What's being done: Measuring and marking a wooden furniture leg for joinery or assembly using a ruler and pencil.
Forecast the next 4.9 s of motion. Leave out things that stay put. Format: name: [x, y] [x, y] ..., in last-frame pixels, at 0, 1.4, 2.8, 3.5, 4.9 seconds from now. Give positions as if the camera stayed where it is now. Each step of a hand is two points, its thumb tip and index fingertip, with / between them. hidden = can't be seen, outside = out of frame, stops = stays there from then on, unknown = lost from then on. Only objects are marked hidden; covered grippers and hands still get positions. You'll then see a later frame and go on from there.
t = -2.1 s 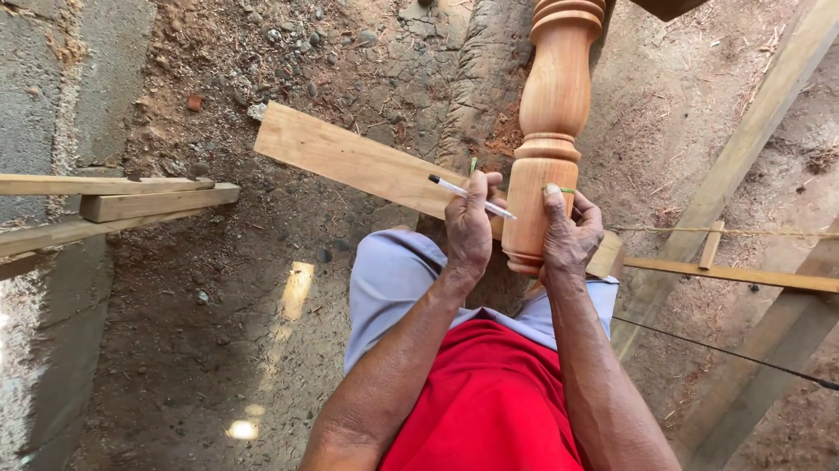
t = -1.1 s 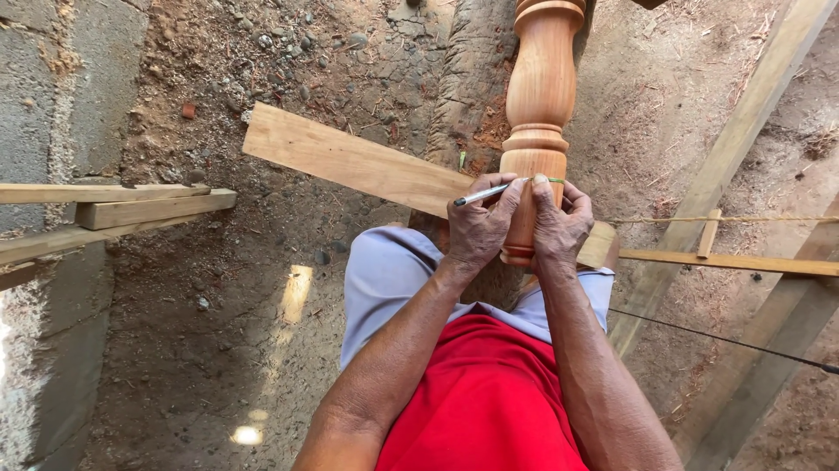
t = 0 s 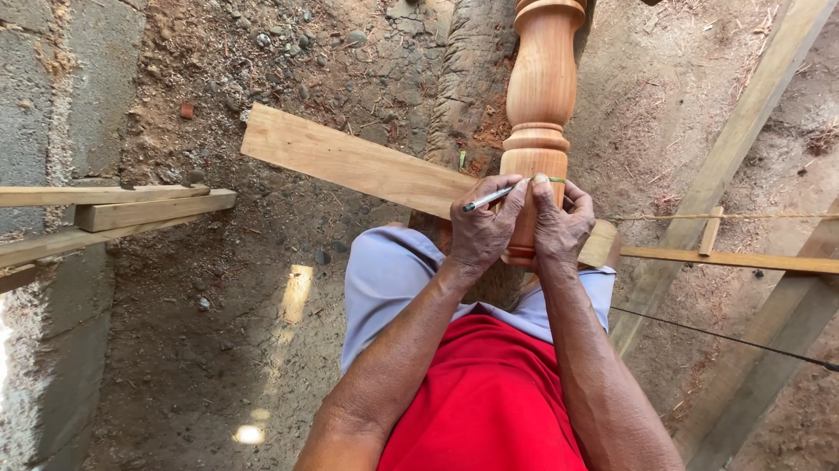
turned wooden furniture leg: [543, 85] [545, 85] [562, 71] [578, 62] [611, 59]
white pen with black cap: [496, 195] [498, 194] [523, 124] [526, 105] [530, 213]
thin green leaf strip: [553, 179] [555, 178] [537, 198] [536, 194] [542, 174]
left hand: [522, 188]/[518, 178] [525, 187]/[519, 178] [556, 144]/[517, 122] [556, 141]/[543, 119] [510, 213]/[542, 171]
right hand: [543, 181]/[560, 182] [543, 181]/[558, 182] [515, 196]/[557, 196] [506, 196]/[566, 191] [523, 214]/[578, 198]

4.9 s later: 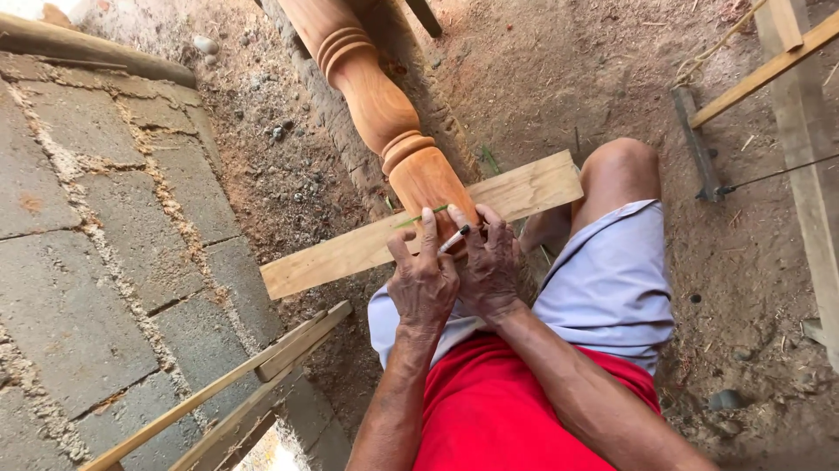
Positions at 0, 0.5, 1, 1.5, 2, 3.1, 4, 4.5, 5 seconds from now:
turned wooden furniture leg: [378, 105] [380, 102] [389, 96] [396, 93] [399, 90] [406, 83] stops
white pen with black cap: [450, 243] [457, 253] stops
thin green leaf strip: [425, 215] [442, 218] [447, 216] [453, 216] [454, 212] [444, 216] stops
left hand: [436, 257]/[424, 212] [446, 265]/[435, 219] [445, 265]/[441, 216] [452, 261]/[445, 216] [452, 257]/[446, 213] [460, 245]/[452, 210] stops
right hand: [443, 251]/[464, 207] [455, 261]/[456, 216] [455, 260]/[465, 210] [459, 254]/[467, 207] [463, 250]/[471, 204] [462, 250]/[466, 208] [463, 249]/[468, 206] stops

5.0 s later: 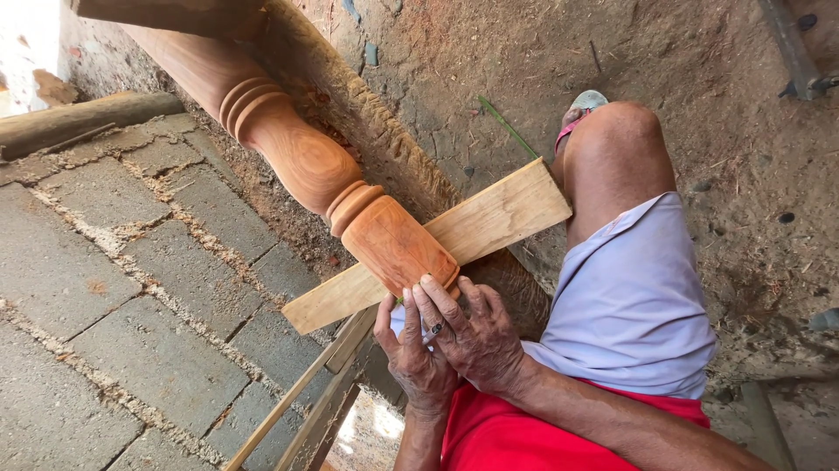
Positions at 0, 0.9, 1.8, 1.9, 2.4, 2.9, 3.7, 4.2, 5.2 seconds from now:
turned wooden furniture leg: [309, 162] [279, 191] [266, 224] [266, 226] [274, 213] [270, 227] [272, 244] [268, 249] [278, 210]
white pen with black cap: [430, 335] [422, 338] [453, 326] [451, 330] [451, 304] [443, 307] [416, 286] [405, 297] [395, 308]
thin green leaf strip: [401, 300] [406, 297] [411, 296] [410, 297] [420, 281] [403, 300] [403, 302] [400, 305] [416, 270]
left hand: [437, 316]/[409, 291] [424, 325]/[387, 305] [459, 327]/[408, 298] [459, 329]/[406, 300] [471, 312]/[416, 282] [466, 330]/[417, 277] [411, 293]/[426, 271] [388, 300]/[409, 283] [386, 310]/[403, 298]
right hand: [434, 331]/[420, 291] [427, 336]/[392, 315] [451, 325]/[399, 316] [454, 323]/[401, 314] [473, 309]/[410, 295] [447, 324]/[397, 304] [445, 324]/[401, 300] [446, 326]/[398, 306] [457, 289]/[408, 282]

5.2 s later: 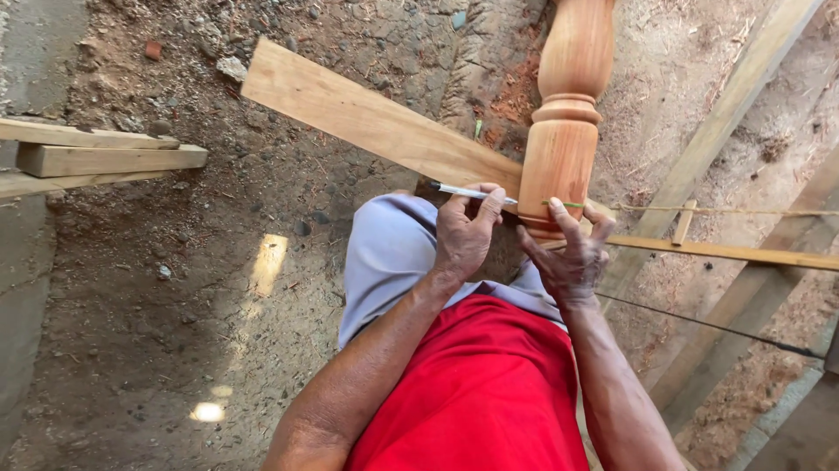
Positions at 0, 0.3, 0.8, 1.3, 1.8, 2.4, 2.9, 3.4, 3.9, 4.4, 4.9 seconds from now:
turned wooden furniture leg: [577, 58] [576, 57] [576, 59] [574, 58] [575, 58] [575, 60] [575, 60] [574, 61] [580, 57] [598, 56] [620, 64]
white pen with black cap: [476, 194] [495, 188] [507, 192] [510, 194] [512, 196] [514, 198] [512, 197] [512, 199] [509, 191] [513, 164] [538, 141]
left hand: [493, 190]/[500, 199] [526, 193]/[523, 188] [535, 195]/[528, 190] [539, 196]/[532, 193] [540, 198]/[534, 193] [541, 198]/[533, 194] [541, 199]/[533, 195] [540, 199]/[532, 195] [539, 195]/[534, 191] [516, 172]/[518, 163] [574, 171]/[554, 136]
right hand: [522, 235]/[555, 202] [521, 233]/[562, 202] [522, 233]/[563, 203] [520, 237]/[561, 202] [520, 238]/[562, 203] [522, 237]/[562, 204] [521, 236]/[562, 204] [521, 236]/[562, 204] [520, 236]/[562, 204] [534, 228]/[579, 203] [531, 231]/[576, 209]

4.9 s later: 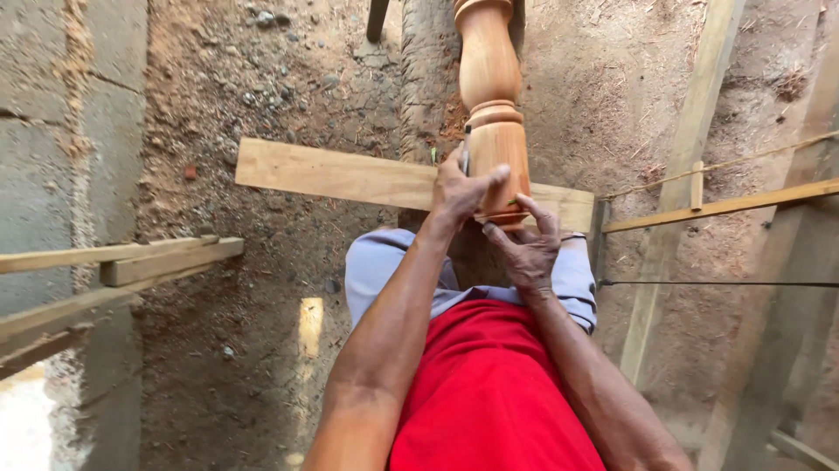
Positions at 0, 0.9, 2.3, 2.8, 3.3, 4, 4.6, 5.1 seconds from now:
turned wooden furniture leg: [489, 71] [468, 56] [491, 55] [304, 110] [464, 69] stops
white pen with black cap: [465, 152] [441, 185] hidden hidden [397, 235] [485, 243] [469, 231] [466, 233]
metal try square: hidden hidden outside hidden hidden [512, 207] [500, 202] [498, 201]
left hand: [502, 166]/[481, 143] [464, 188]/[448, 166] [688, 199]/[687, 177] [555, 162]/[548, 144] [443, 226]/[417, 204] [508, 251]/[509, 255] [498, 237]/[497, 239] [497, 235]/[493, 242]
right hand: [489, 230]/[519, 197] [497, 210]/[502, 184] [513, 257]/[525, 246] outside unknown

